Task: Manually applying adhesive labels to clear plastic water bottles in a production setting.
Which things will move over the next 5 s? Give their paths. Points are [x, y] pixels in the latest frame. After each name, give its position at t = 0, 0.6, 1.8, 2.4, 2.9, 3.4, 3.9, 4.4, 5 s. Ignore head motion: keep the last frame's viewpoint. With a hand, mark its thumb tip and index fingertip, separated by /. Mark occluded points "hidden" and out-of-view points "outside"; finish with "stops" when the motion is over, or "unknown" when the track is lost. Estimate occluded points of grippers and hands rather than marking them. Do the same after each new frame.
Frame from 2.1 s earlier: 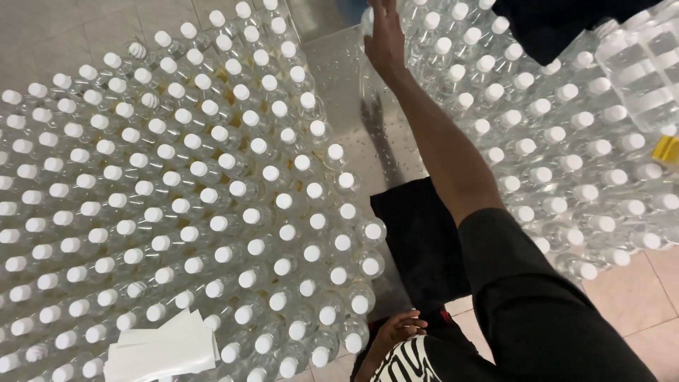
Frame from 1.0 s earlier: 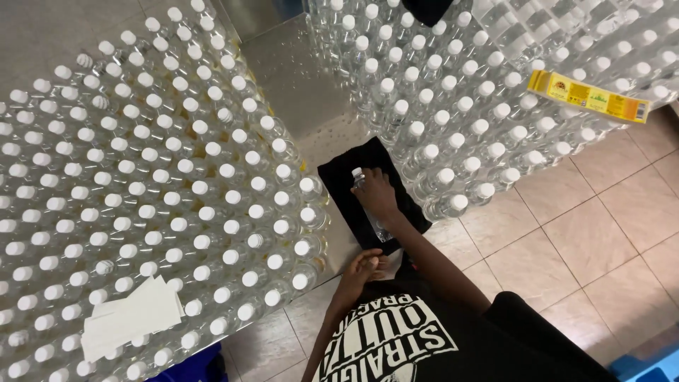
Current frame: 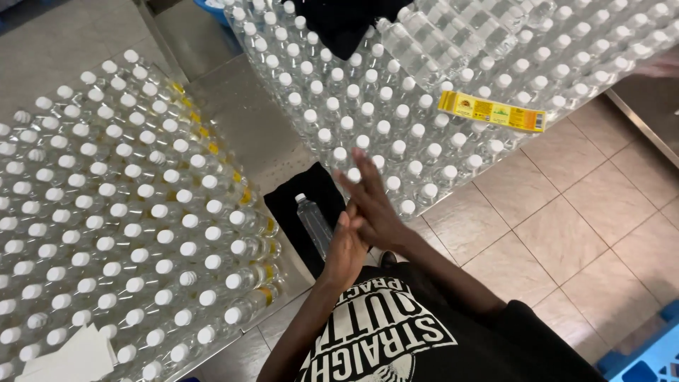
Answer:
yellow adhesive label: [495, 112] [500, 113] [338, 220] [316, 227] [323, 228] [326, 232] [278, 262] [235, 299] [282, 244]
white label backing paper: hidden hidden [333, 220] [286, 223] [328, 247] [305, 253] [269, 264] [230, 300] [75, 358]
left hand: [341, 212]/[367, 186] [376, 228]/[393, 213] [325, 219]/[319, 213] [259, 227]/[252, 221] [302, 235]/[290, 222] [302, 256]/[312, 238] [240, 285]/[251, 258] [207, 305]/[217, 292] outside
right hand: [355, 223]/[338, 168] [484, 123]/[473, 114] [327, 229]/[327, 213] [348, 228]/[346, 227] [336, 218]/[334, 216] [308, 252]/[301, 248] [291, 263]/[286, 257] [231, 308]/[227, 303] [297, 238]/[290, 226]

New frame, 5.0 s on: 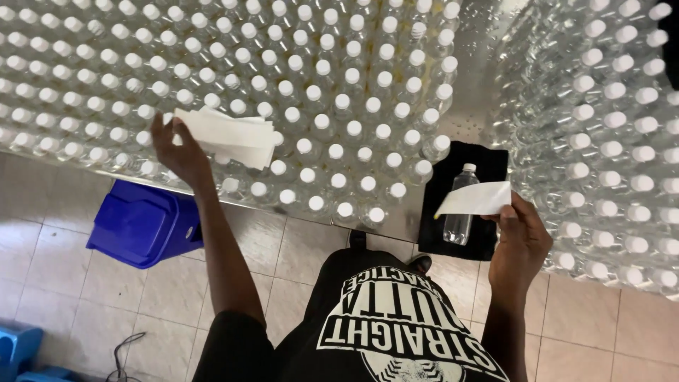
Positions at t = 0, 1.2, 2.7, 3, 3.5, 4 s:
yellow adhesive label: [474, 198] [488, 215] [466, 221] stops
left hand: [178, 119]/[176, 116] [479, 211]/[469, 204] [464, 220]/[451, 220] [461, 220]/[449, 220] stops
right hand: [509, 209]/[508, 194] [498, 255]/[496, 239] [481, 225]/[484, 226] [479, 226]/[482, 226] stops

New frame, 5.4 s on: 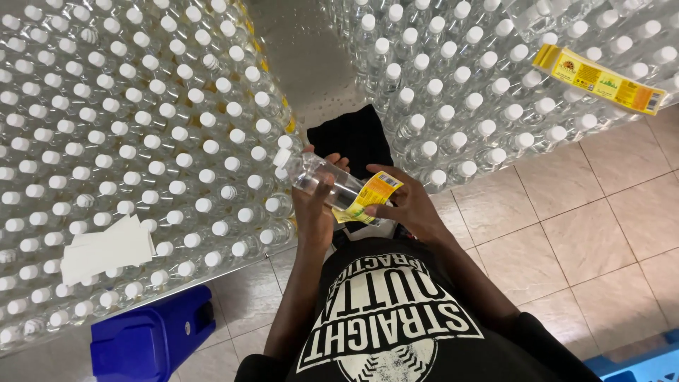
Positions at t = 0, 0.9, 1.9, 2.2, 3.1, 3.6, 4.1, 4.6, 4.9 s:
clear plastic water bottle: [329, 185] [332, 186] [395, 179] [426, 159] [391, 201] [392, 203] [393, 200] [354, 183] [322, 200]
yellow adhesive label: [367, 198] [358, 208] [357, 189] [376, 147] [371, 206] [371, 214] [367, 208] [336, 197] [314, 213]
left hand: [331, 175]/[311, 149] [355, 178]/[324, 160] [407, 211]/[371, 158] [394, 199]/[385, 172] [389, 210]/[377, 183] [395, 225]/[380, 195] [388, 232]/[366, 188] [362, 238]/[357, 221] [351, 244]/[347, 231]
right hand: [363, 216]/[370, 166] [358, 201]/[358, 163] [374, 198]/[402, 161] [402, 166]/[433, 142] [371, 226]/[381, 180] [379, 231]/[387, 182] [378, 229]/[387, 177] [340, 199]/[359, 163] [312, 207]/[318, 175]

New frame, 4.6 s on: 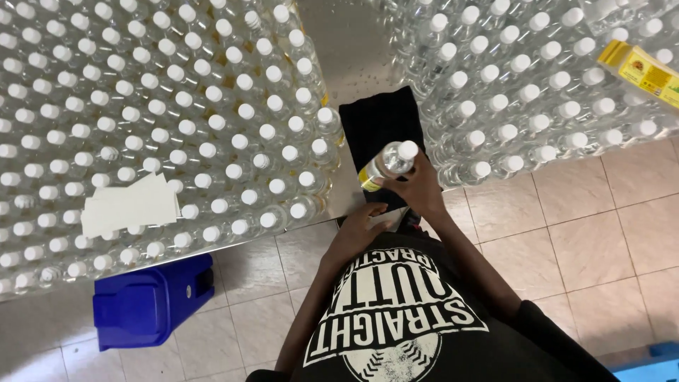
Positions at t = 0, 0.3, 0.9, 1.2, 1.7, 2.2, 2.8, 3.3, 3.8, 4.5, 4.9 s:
clear plastic water bottle: [386, 167] [347, 180] [339, 179] stops
clear plastic water bottle: [463, 173] [463, 173] [463, 173] [463, 173] [463, 173] [463, 173] [463, 173] [470, 182] [442, 165] [397, 171] [398, 164]
yellow adhesive label: [370, 178] [344, 193] hidden hidden hidden hidden hidden [353, 180] stops
left hand: [392, 223]/[387, 205] [381, 228]/[375, 214] [368, 204]/[377, 187] [354, 164]/[383, 147] [444, 215]/[440, 156] [419, 172]/[407, 132] [426, 175]/[421, 157] [433, 183]/[432, 164] [421, 195]/[412, 170] [370, 251]/[369, 249] [363, 248]/[362, 246]
right hand: [376, 181]/[398, 146] [343, 186]/[351, 154] [370, 177]/[375, 153] [365, 215]/[362, 184] [462, 149]/[427, 118] [424, 182]/[396, 166] [466, 183]/[498, 154] [456, 194]/[482, 170] [426, 175]/[451, 134] [378, 151]/[394, 131] [399, 167]/[406, 148]

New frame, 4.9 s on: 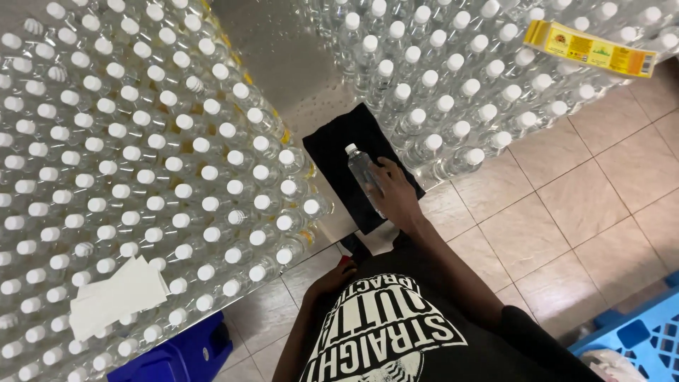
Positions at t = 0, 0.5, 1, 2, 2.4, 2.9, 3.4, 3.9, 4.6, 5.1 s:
yellow adhesive label: [594, 49] [594, 49] [598, 52] [444, 170] [441, 171] [454, 163] [427, 181] [448, 150] [397, 187] [408, 146]
white label backing paper: hidden hidden hidden [427, 169] [429, 171] [420, 165] [410, 170] [420, 168] [373, 186] [157, 257]
left hand: [359, 267]/[358, 264] [378, 253]/[371, 259] [368, 254]/[373, 247] [419, 166]/[413, 154] [424, 171]/[414, 158] [410, 164]/[399, 155] [410, 159]/[384, 136] [410, 178]/[413, 162] [360, 178]/[372, 175] [100, 300]/[103, 277]
right hand: [370, 183]/[371, 163] [542, 96]/[540, 81] [580, 62]/[573, 52] [456, 165]/[453, 149] [431, 178]/[438, 155] [466, 149]/[463, 151] [477, 155]/[469, 147] [473, 146]/[466, 145] [413, 185]/[410, 178] [453, 146]/[457, 139]

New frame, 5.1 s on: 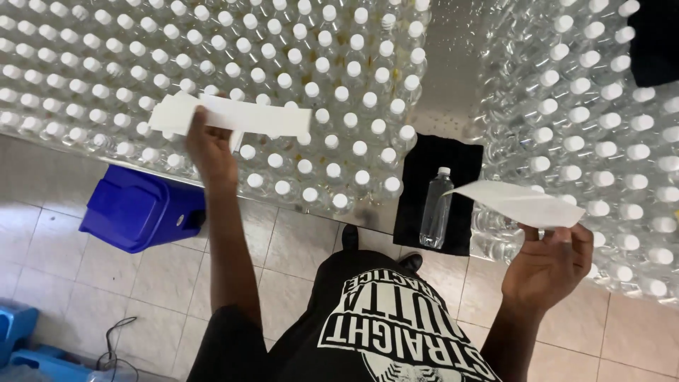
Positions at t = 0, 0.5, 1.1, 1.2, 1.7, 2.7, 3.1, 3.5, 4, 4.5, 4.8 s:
yellow adhesive label: [517, 203] [488, 207] [443, 219] [453, 221] [452, 226] [450, 223] [444, 225] [440, 227] stops
white label backing paper: [255, 118] [195, 123] stops
right hand: [559, 233]/[569, 230] [512, 224]/[514, 215] [493, 263]/[482, 259] [505, 257]/[506, 247] [512, 249]/[491, 232] [464, 230]/[461, 230] [460, 230]/[458, 234] [454, 230]/[456, 232] [448, 230]/[453, 229] stops

